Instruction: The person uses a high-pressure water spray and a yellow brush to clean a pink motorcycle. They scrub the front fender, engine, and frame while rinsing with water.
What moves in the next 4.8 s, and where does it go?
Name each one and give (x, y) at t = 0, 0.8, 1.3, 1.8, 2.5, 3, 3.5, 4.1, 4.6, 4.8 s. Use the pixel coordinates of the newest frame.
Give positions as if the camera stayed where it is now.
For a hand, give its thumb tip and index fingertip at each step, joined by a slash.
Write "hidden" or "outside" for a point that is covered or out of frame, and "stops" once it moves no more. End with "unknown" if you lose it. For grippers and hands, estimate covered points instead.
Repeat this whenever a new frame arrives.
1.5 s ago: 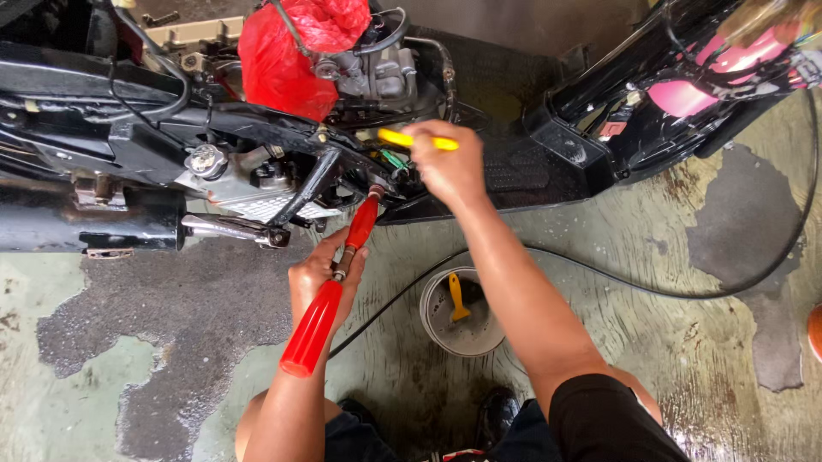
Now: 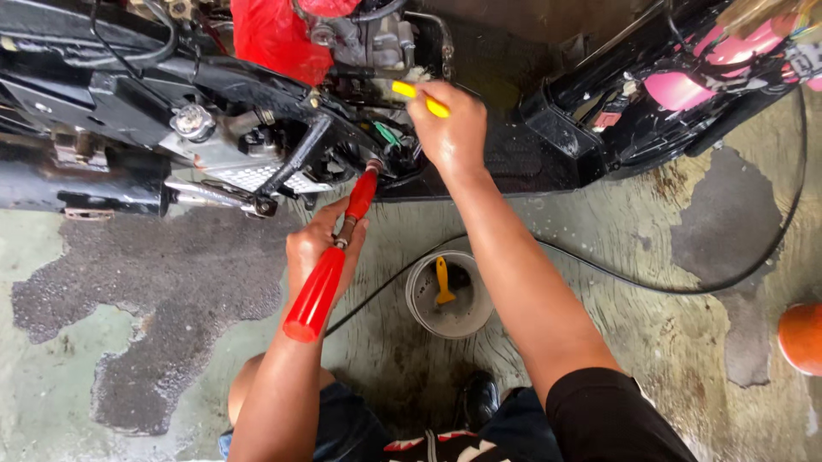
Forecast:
red pressure spray gun: (340, 245) (334, 250) (334, 253) (339, 246) (339, 245) (337, 247) (332, 247) (317, 241) stops
yellow-handled brush: (411, 94) (424, 90) (429, 99) (467, 261) (456, 266) (423, 238) (436, 242) (437, 246) (506, 166) (488, 76)
white plastic bucket: (450, 294) (450, 294) (450, 294) (450, 294) (424, 277) (395, 239) (401, 241) (416, 258) stops
right hand: (409, 89)/(411, 81) (420, 89)/(421, 80) (439, 101)/(438, 89) (461, 261)/(475, 245) (455, 253)/(460, 243) (424, 227)/(435, 217) (432, 237)/(445, 226) (431, 245)/(447, 249) (542, 156)/(525, 157) (513, 62)/(507, 60)

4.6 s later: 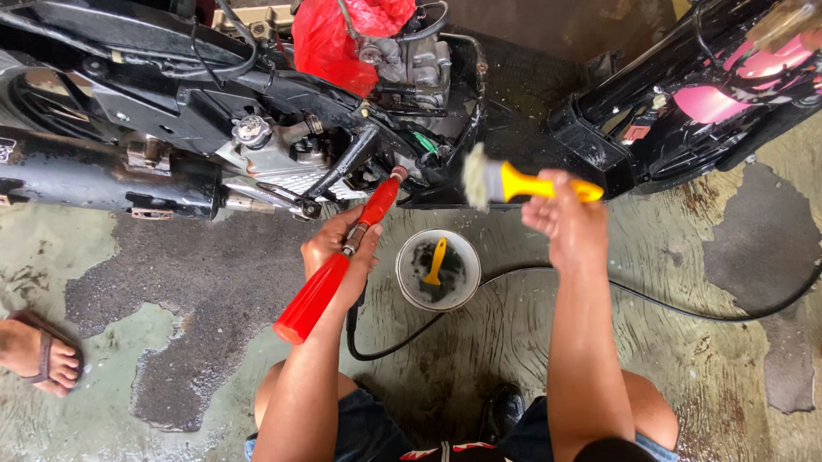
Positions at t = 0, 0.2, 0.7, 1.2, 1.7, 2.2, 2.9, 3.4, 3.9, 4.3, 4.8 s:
red pressure spray gun: (347, 252) (350, 252) (353, 244) (353, 248) (355, 249) (364, 254) (347, 256) (357, 253) (359, 242) (394, 263) (426, 254)
yellow-handled brush: (527, 185) (510, 101) (442, 52) (440, 47) (524, 110) (449, 267) (457, 249) (515, 117) (410, 67) (470, 237) (455, 263)
left hand: (377, 226)/(366, 208) (380, 228)/(370, 209) (380, 225)/(369, 206) (382, 229)/(372, 209) (381, 230)/(371, 211) (386, 236)/(373, 215) (374, 238)/(361, 221) (382, 233)/(365, 213) (380, 227)/(369, 207) (406, 246)/(402, 204) (429, 236)/(400, 185)
right hand: (562, 175)/(545, 176) (533, 88)/(528, 87) (435, 47)/(448, 52) (432, 39)/(445, 43) (525, 99)/(522, 105) (442, 260)/(454, 258) (458, 240)/(471, 244) (533, 110)/(532, 113) (424, 51)/(432, 55) (480, 245)/(483, 225) (403, 320)/(441, 267)

